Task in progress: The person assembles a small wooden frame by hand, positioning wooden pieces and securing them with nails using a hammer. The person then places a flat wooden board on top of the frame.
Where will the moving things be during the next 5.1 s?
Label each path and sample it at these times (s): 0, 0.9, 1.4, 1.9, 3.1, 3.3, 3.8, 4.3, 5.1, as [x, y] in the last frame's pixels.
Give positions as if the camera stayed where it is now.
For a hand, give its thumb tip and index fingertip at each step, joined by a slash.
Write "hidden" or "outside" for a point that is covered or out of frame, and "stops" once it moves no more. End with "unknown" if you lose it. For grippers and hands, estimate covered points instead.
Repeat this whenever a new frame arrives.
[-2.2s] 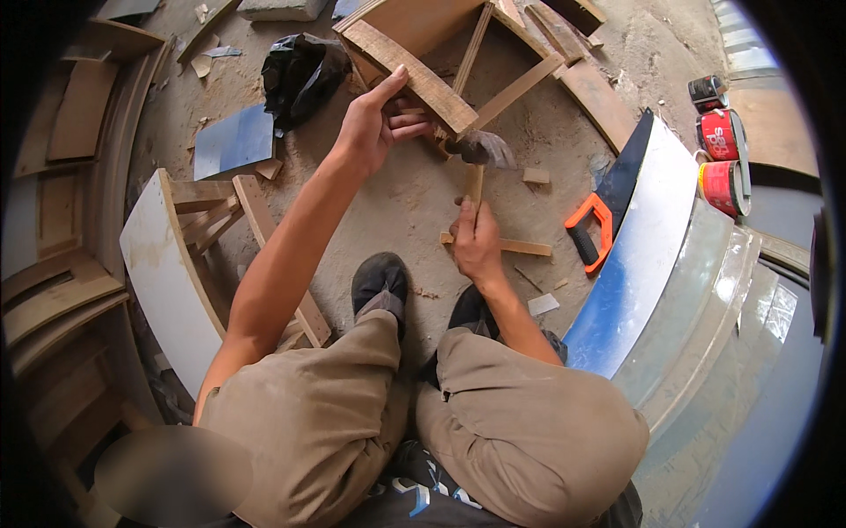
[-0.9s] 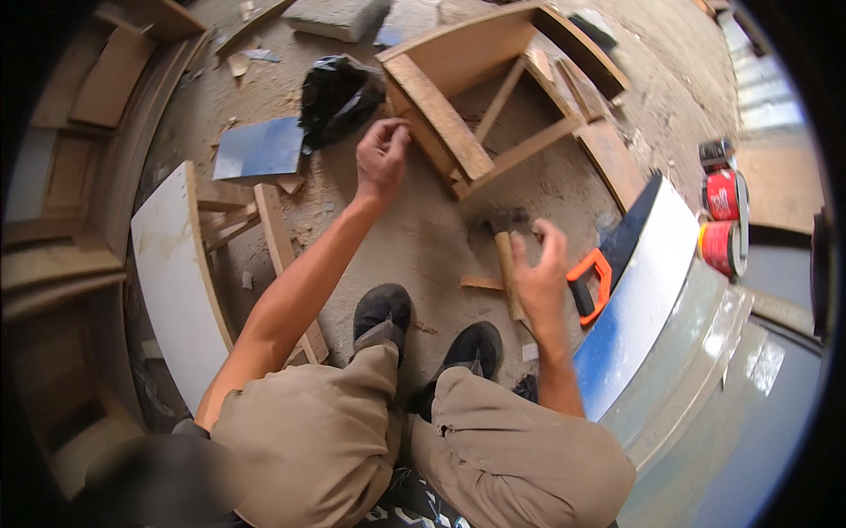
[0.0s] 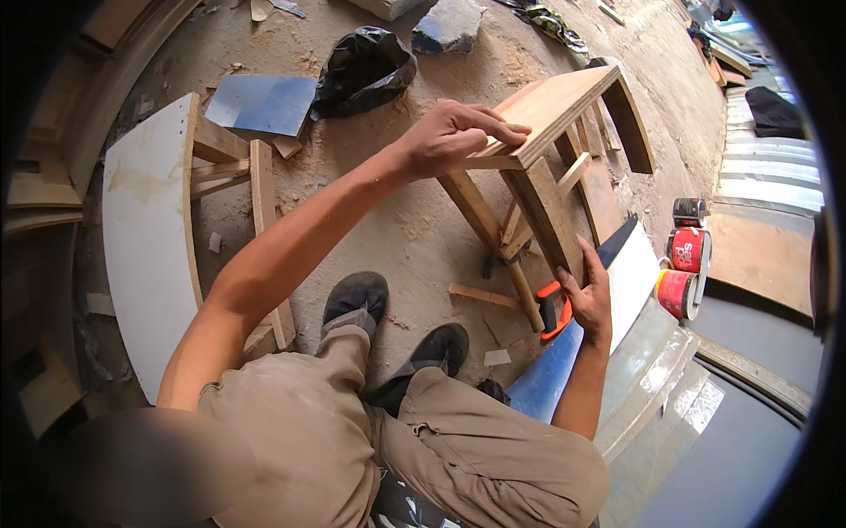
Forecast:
wooden stool frame with plywood top: [542, 172] [570, 159] [501, 103] [532, 131] [532, 119] stops
claw hammer with wooden handle: [518, 284] [518, 284] [518, 284] [518, 284] [553, 281] [657, 275] [603, 241] [589, 275] [502, 284]
left hand: [476, 142]/[520, 137] [524, 108]/[499, 132] [449, 90]/[433, 91] [474, 119]/[453, 122] [525, 148]/[534, 104] [522, 148]/[533, 105] unknown
right hand: [556, 270]/[568, 234] [577, 248]/[603, 219] [507, 196]/[526, 164] [528, 240]/[547, 208] [540, 288]/[543, 279] [620, 296]/[607, 271] [583, 258]/[585, 267] [569, 273]/[573, 275] [565, 178]/[540, 169]

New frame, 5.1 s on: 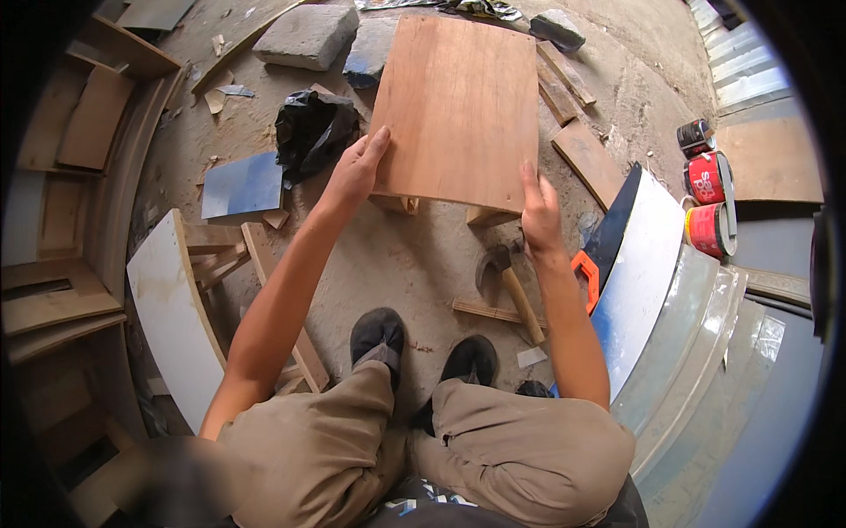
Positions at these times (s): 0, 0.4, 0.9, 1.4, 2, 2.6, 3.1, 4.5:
wooden stool frame with plywood top: [456, 116] [461, 117] [459, 122] [434, 115] [439, 165] [469, 142] stops
left hand: [387, 129]/[398, 139] [388, 127]/[398, 134] [351, 132]/[384, 139] [295, 85]/[332, 89] [289, 116]/[321, 118] [364, 105]/[384, 136] [361, 103]/[382, 135] [337, 103]/[374, 124]
right hand: [528, 161]/[506, 160] [528, 166]/[505, 165] [556, 165]/[529, 149] [586, 142]/[579, 129] [558, 162]/[550, 156] [571, 134]/[556, 146] [579, 138]/[549, 146] [613, 149]/[567, 145]

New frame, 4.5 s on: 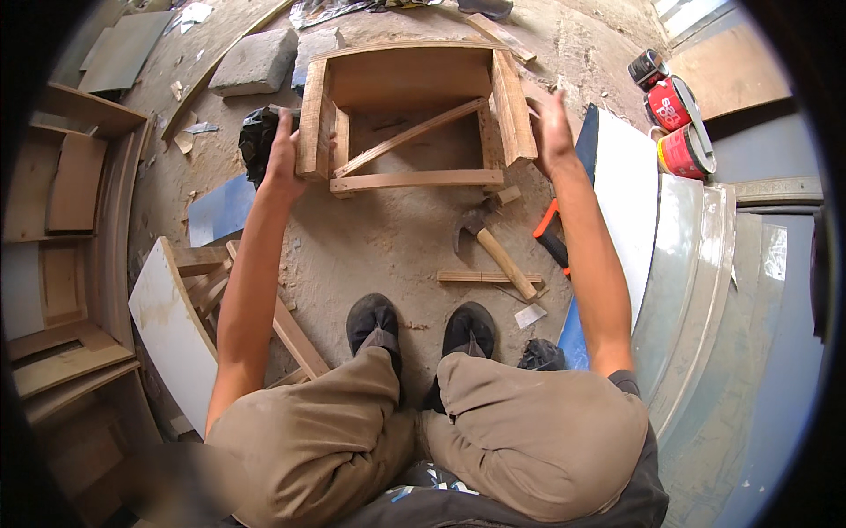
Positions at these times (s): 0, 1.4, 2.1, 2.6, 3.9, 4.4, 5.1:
wooden stool frame with plywood top: [414, 119] [413, 119] [414, 121] [414, 126] [404, 101] [406, 99] [431, 95]
left hand: [288, 114]/[326, 126] [287, 152]/[319, 151] [306, 116]/[334, 132] [306, 133]/[333, 155] [305, 134]/[328, 141] [306, 106]/[328, 119] [395, 122]/[384, 112]
right hand: [554, 90]/[512, 101] [556, 137]/[524, 133] [505, 114]/[501, 126] [511, 134]/[504, 138] [491, 145]/[502, 129] [502, 124]/[508, 114] [546, 116]/[543, 106]

